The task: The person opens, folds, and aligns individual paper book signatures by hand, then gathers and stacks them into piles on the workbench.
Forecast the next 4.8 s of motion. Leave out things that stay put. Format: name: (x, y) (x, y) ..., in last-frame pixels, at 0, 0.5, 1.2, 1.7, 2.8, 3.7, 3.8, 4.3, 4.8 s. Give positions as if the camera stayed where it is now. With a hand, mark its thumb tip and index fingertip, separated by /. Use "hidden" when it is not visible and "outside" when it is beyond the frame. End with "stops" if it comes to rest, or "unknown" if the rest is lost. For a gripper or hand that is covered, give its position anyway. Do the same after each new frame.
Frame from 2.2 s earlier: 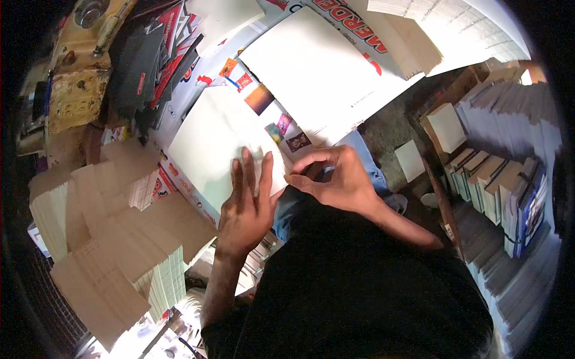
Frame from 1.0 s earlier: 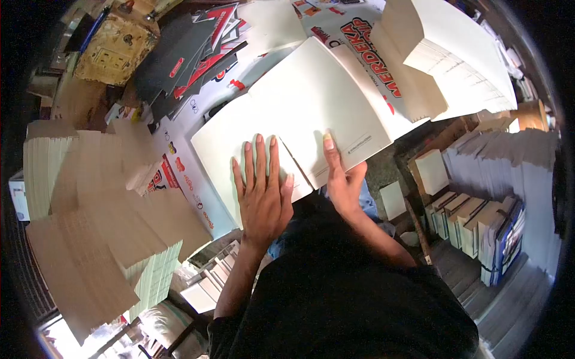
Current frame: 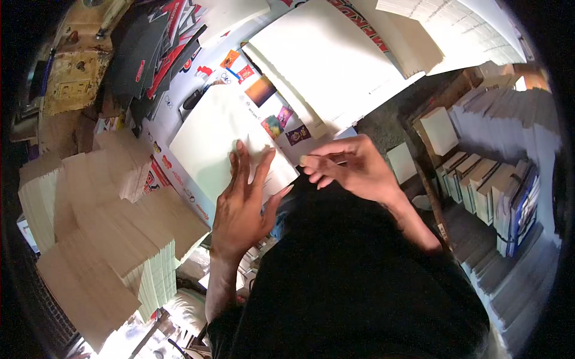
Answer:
bundle of cream paper signatures: (229, 145) (229, 145) (280, 74) (319, 52) stops
thick bundle of cream paper signatures: hidden hidden (216, 152) (216, 152) (219, 160) (151, 170) (180, 166) (196, 160) (240, 196)
left hand: (283, 190)/(269, 149) (283, 234)/(271, 227) (293, 189)/(266, 150) (280, 189)/(270, 157) (232, 206)/(212, 186) (166, 225)/(148, 216) (180, 222)/(162, 209) (182, 215)/(174, 193) (178, 212)/(174, 187)
right hand: (313, 160)/(306, 163) (269, 186)/(234, 178) (290, 132)/(287, 116) (308, 185)/(317, 201) (274, 180)/(268, 171) (204, 162)/(191, 63) (207, 155)/(188, 86) (217, 163)/(209, 134) (242, 150)/(259, 161)

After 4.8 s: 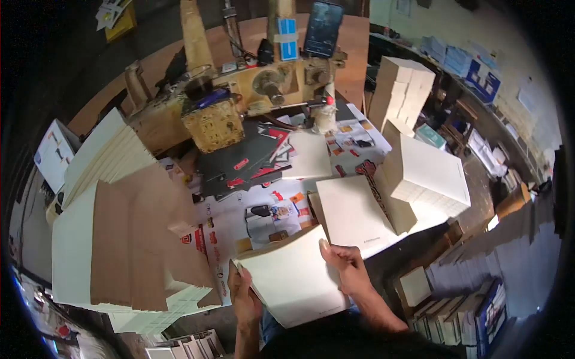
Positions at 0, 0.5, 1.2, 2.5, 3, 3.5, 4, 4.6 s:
thick bundle of cream paper signatures: (292, 276) (316, 247) (355, 232) (376, 234) (445, 152) (449, 149) stops
left hand: (239, 268)/(238, 253) (269, 225)/(278, 218) (334, 208)/(323, 206) (325, 214)/(326, 198) (358, 134)/(365, 139) unknown
right hand: (322, 245)/(318, 257) (351, 271)/(355, 258) (397, 251)/(384, 253) (444, 239)/(433, 219) (476, 184)/(464, 185) (506, 169)/(497, 179) (463, 151)/(458, 155) (472, 163)/(469, 159)

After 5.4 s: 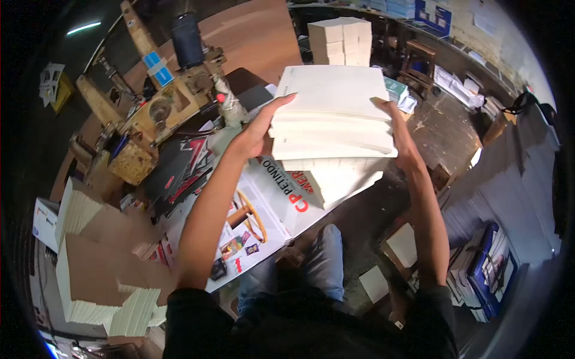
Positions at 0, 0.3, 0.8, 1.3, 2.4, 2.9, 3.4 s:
thick bundle of cream paper signatures: (332, 94) (337, 94) (331, 92) (322, 44) (327, 112) (321, 143) (329, 102)
pile of cream paper signatures: (334, 144) (327, 156) (334, 176) (343, 125) (338, 171) (330, 196) (343, 163)
left hand: (296, 95)/(306, 112) (291, 95)/(302, 109) (289, 107)/(299, 122) (282, 84)/(268, 62) (259, 171)/(283, 170) (298, 181)/(275, 173) (284, 144)/(279, 154)
right hand: (394, 99)/(377, 100) (388, 103)/(367, 107) (378, 103)/(368, 108) (401, 93)/(375, 58) (381, 80)/(368, 82) (372, 81)/(350, 44) (387, 125)/(370, 67)

